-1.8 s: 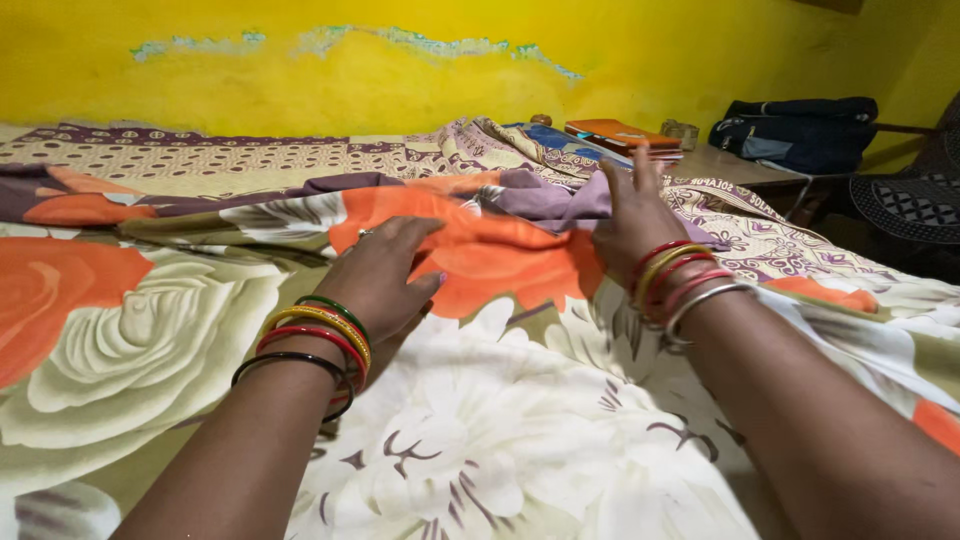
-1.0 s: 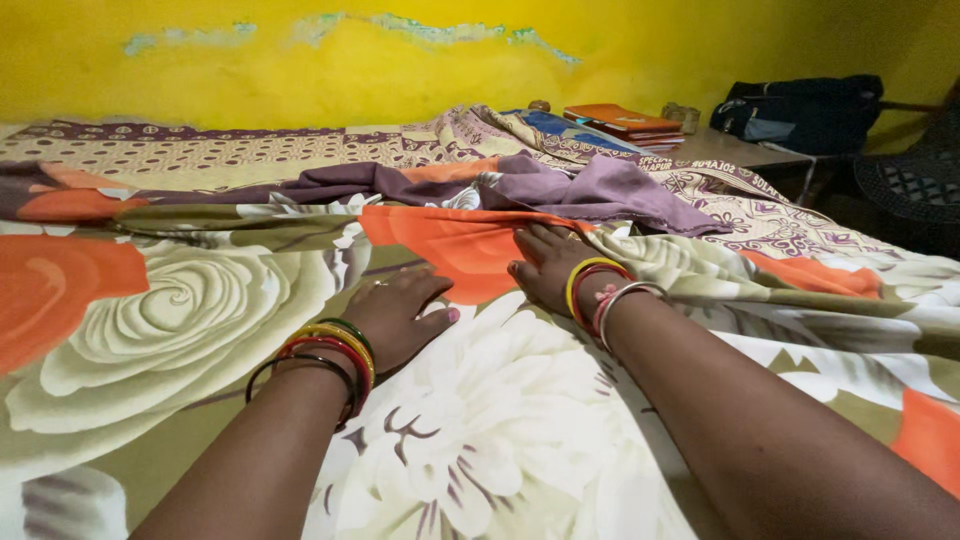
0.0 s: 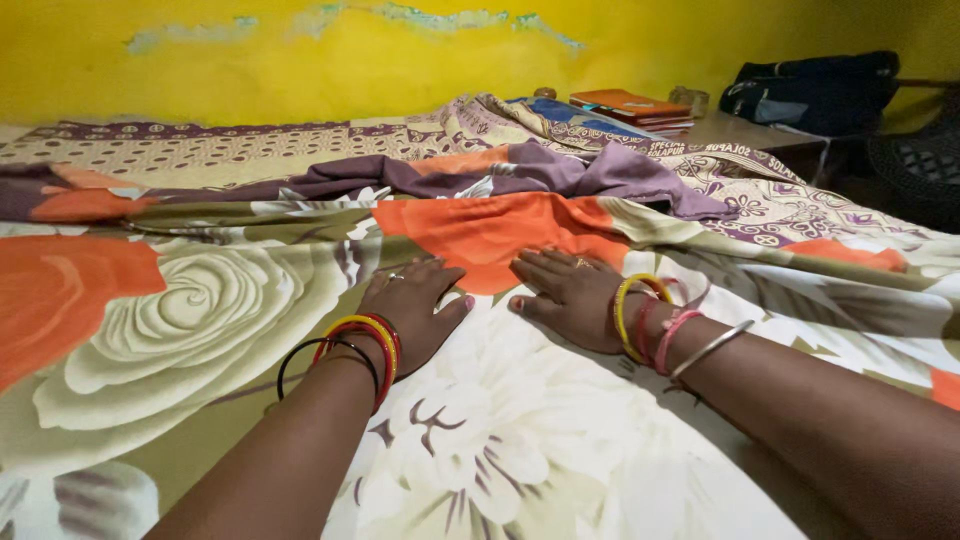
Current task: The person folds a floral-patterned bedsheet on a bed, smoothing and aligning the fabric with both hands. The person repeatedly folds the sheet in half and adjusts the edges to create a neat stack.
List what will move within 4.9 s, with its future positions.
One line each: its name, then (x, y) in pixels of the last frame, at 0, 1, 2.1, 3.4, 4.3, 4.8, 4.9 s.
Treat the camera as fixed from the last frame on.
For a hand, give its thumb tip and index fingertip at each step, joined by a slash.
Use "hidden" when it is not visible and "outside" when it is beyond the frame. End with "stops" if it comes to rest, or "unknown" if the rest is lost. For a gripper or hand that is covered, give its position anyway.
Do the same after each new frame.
olive floral bedsheet: (450, 360) outside outside outside outside outside outside
left hand: (467, 304)/(459, 278) outside unknown
right hand: (515, 309)/(516, 260) outside outside unknown

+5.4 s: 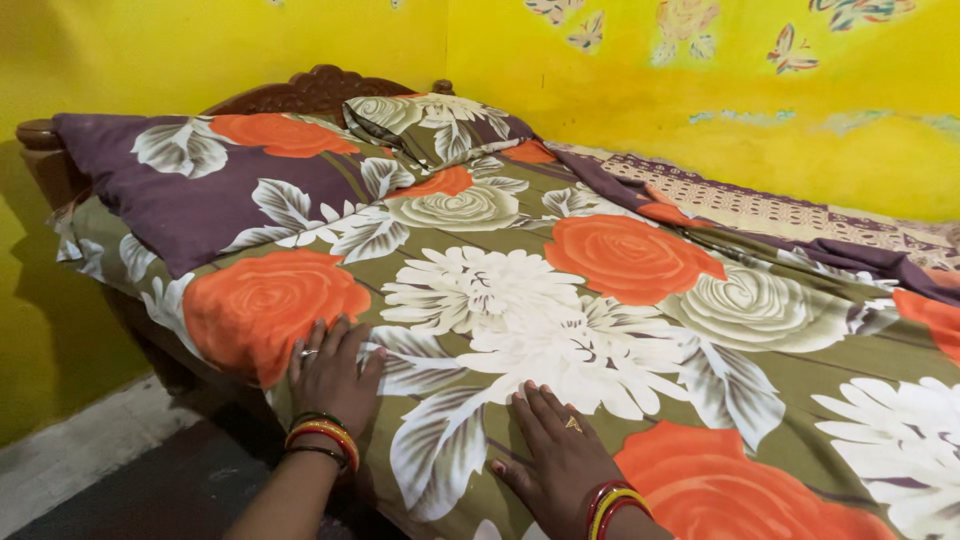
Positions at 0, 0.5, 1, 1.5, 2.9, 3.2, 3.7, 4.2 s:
olive floral bedsheet: (600, 337) (597, 334) (595, 336) (581, 342) (605, 339) (610, 342) (638, 346) (650, 354)
left hand: (384, 353)/(366, 324) (360, 353)/(325, 324) (445, 388)/(427, 341) (326, 350)/(273, 332) (311, 401)/(306, 385) (327, 350)/(310, 324) (479, 367)/(461, 332) (576, 416)/(560, 374)
right hand: (497, 462)/(519, 392) (600, 433)/(625, 381) (501, 452)/(517, 381) (499, 457)/(503, 387) (495, 454)/(501, 386) (571, 443)/(593, 371) (751, 440)/(787, 403) (744, 437)/(778, 402)

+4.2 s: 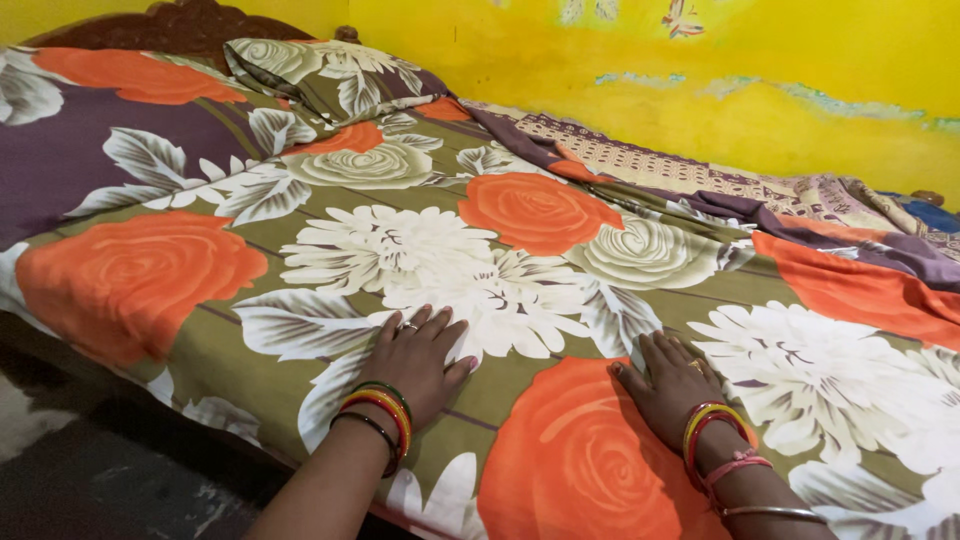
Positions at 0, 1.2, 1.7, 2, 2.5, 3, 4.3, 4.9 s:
olive floral bedsheet: (540, 300) (584, 309) (578, 305) (582, 314) (599, 335) (614, 346) (739, 390) (800, 384)
left hand: (471, 362)/(458, 325) (477, 355)/(476, 327) (476, 353)/(473, 324) (475, 352)/(474, 330) (485, 359)/(483, 333) (489, 358)/(489, 336) (660, 432)/(646, 383) (788, 480)/(774, 416)
right hand: (618, 367)/(646, 335) (671, 385)/(679, 351) (663, 375)/(678, 350) (671, 377)/(688, 341) (687, 352)/(707, 323) (688, 318)/(712, 301) (949, 462)/outside outside

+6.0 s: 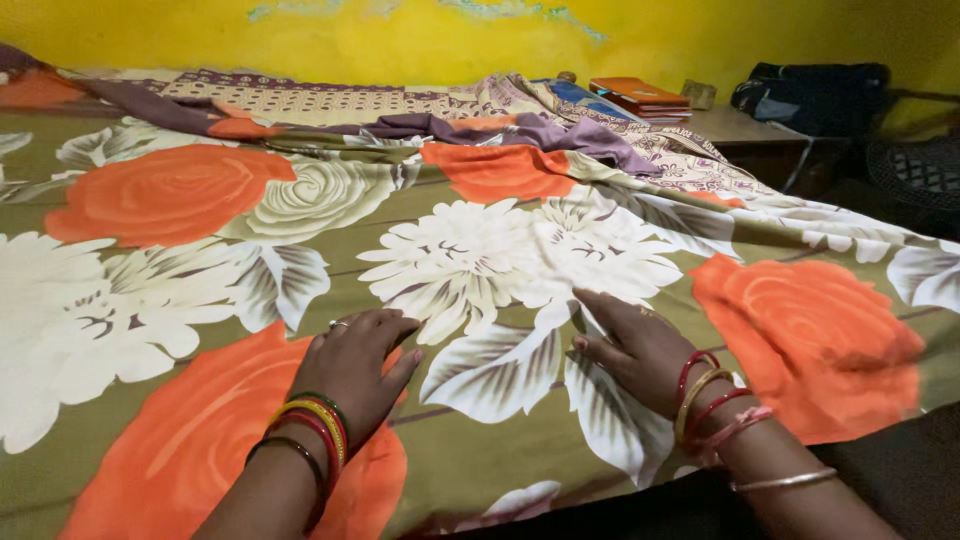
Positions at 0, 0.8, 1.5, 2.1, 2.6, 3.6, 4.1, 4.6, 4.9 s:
olive floral bedsheet: (427, 285) (411, 293) (414, 302) (409, 309) (419, 305) (416, 310) (429, 313) (440, 304) (448, 301)
left hand: (414, 355)/(412, 326) (463, 412)/(460, 400) (469, 419)/(457, 414) (461, 457)/(478, 406) (451, 490)/(456, 466) (483, 479)/(478, 435) (496, 478)/(507, 463) (521, 409)/(513, 339) (525, 411)/(521, 337)
right hand: (588, 339)/(587, 284) (511, 423)/(488, 364) (486, 477)/(454, 364) (557, 402)/(525, 372) (585, 442)/(566, 422) (564, 439)/(573, 421) (579, 459)/(577, 441) (566, 397)/(553, 340) (683, 324)/(698, 284)

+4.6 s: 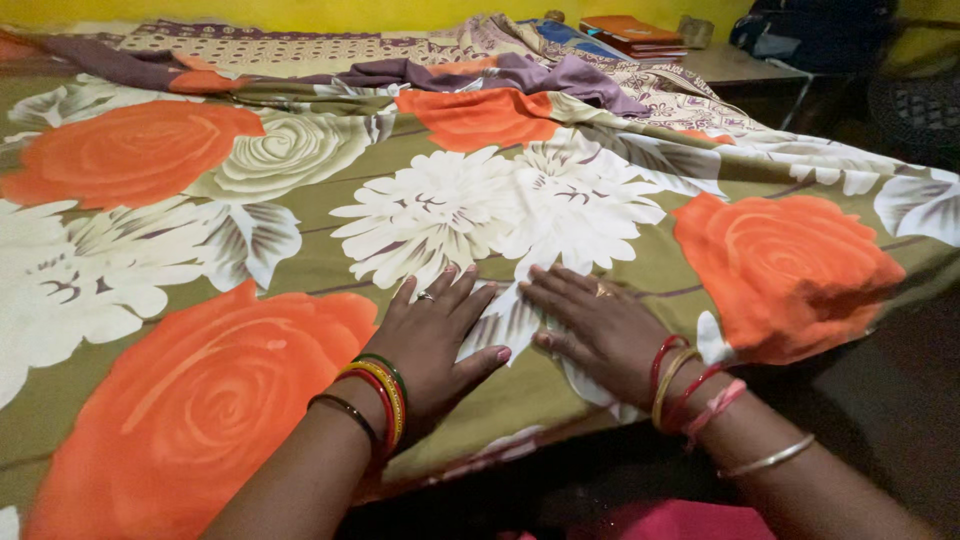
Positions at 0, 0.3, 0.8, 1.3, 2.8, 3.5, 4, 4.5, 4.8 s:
olive floral bedsheet: (413, 255) (422, 253) (457, 251) (497, 236) (531, 228) (551, 230) (571, 223) stops
left hand: (502, 354)/(491, 286) (506, 355)/(498, 284) (487, 309)/(464, 251) (581, 299)/(559, 241) (631, 325)/(624, 254) (714, 362)/(727, 307) (774, 283)/(765, 226) (779, 284)/(769, 232) (777, 289)/(772, 235)
right hand: (546, 339)/(531, 284) (660, 261)/(675, 220) (764, 247)/(784, 216) (771, 246)/(800, 213) (883, 275)/(883, 314) (959, 270)/(931, 265) outside outside/(957, 269) outside

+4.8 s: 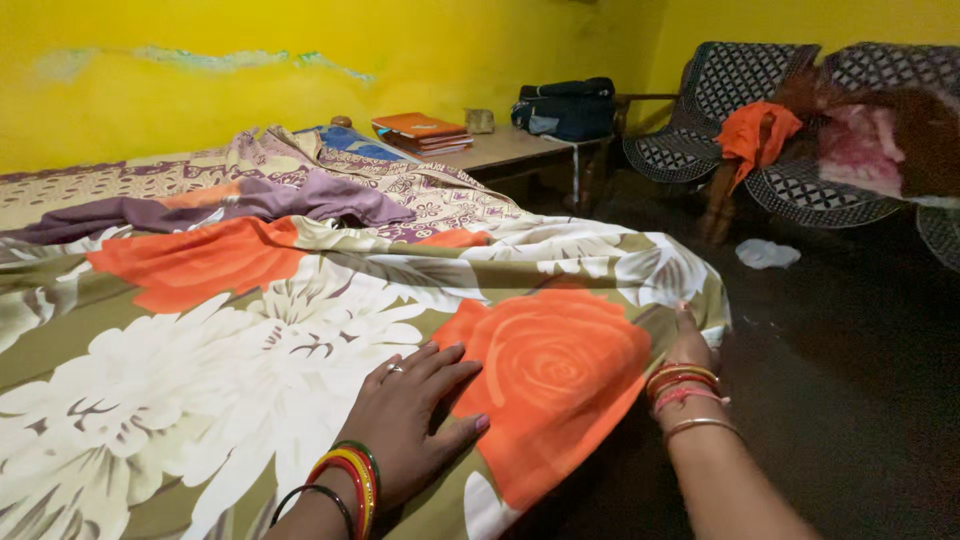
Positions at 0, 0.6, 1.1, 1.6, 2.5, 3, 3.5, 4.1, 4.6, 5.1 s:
olive floral bedsheet: (293, 375) (306, 372) (283, 374) (265, 368) (207, 386) (198, 382) (255, 348) (286, 332) (299, 327) (297, 330)
left hand: (482, 422)/(476, 357) (466, 421)/(463, 361) (463, 416)/(460, 358) (456, 416)/(458, 365) (468, 421)/(438, 354) (458, 430)/(431, 350) (430, 288)/(432, 266) (424, 250)/(415, 248) (444, 252)/(424, 223) (442, 248)/(439, 236)
right hand: (695, 301)/(686, 340) (552, 325)/(587, 268) (480, 356)/(481, 313) (492, 357)/(521, 301) (472, 377)/(470, 325) (457, 384)/(449, 330) (444, 378)/(444, 322) (445, 366)/(445, 313) stops

